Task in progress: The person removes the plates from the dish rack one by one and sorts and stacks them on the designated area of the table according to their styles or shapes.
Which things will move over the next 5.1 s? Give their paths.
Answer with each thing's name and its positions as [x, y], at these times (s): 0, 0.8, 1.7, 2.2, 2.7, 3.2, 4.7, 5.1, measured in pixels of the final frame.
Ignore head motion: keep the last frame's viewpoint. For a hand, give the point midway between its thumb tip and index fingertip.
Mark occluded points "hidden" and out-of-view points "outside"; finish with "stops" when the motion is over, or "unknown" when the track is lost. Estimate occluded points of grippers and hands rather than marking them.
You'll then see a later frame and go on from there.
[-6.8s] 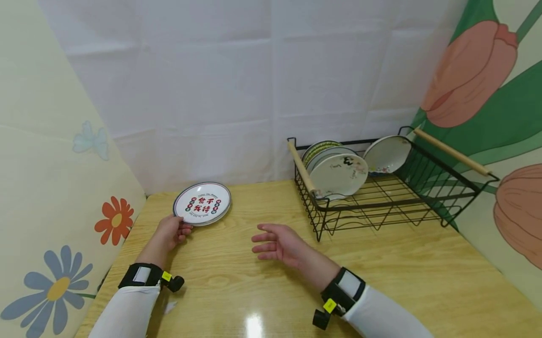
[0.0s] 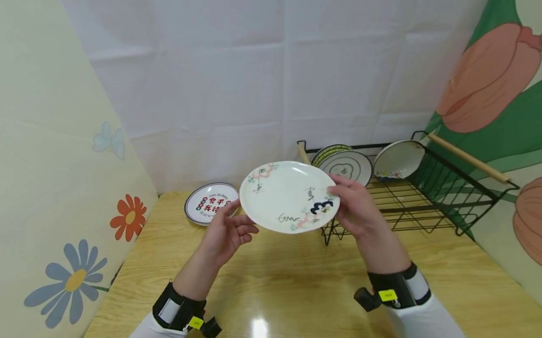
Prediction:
white plate with floral and cartoon pattern: hidden [271, 209] [254, 192] [226, 186] [213, 196] [211, 202] stops

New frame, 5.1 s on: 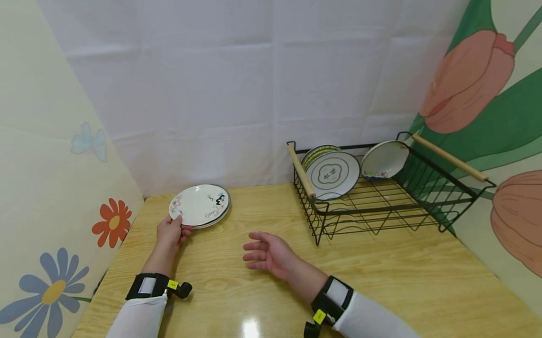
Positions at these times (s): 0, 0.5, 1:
left hand: [189, 215] [181, 214] [201, 202]
right hand: [264, 235] [262, 228] [294, 159]

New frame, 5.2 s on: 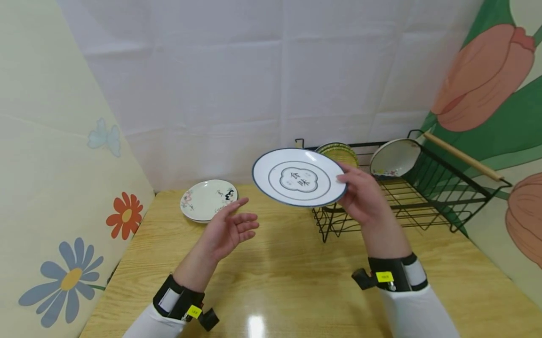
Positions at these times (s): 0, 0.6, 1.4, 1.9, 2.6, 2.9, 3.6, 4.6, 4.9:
white blue-rimmed plate with central emblem: [300, 177] [284, 186] [267, 194] [256, 187] [218, 185] [212, 192] [207, 197] stops
left hand: [255, 201] [249, 198] [249, 198] [239, 195] [210, 195] [205, 201] [202, 207] [196, 209] [195, 208]
right hand: [345, 168] [329, 178] [313, 185] [307, 186] [288, 206] [282, 216] [279, 221] stops

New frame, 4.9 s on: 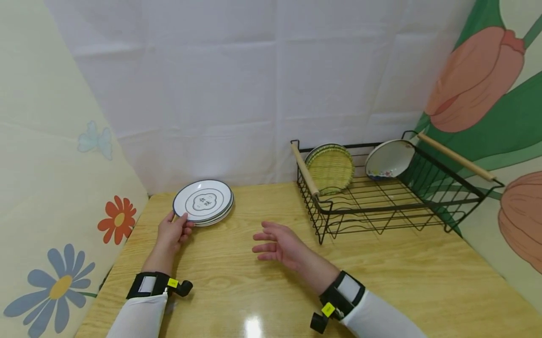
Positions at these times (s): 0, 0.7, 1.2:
right hand: [273, 227] [275, 211] [309, 148]

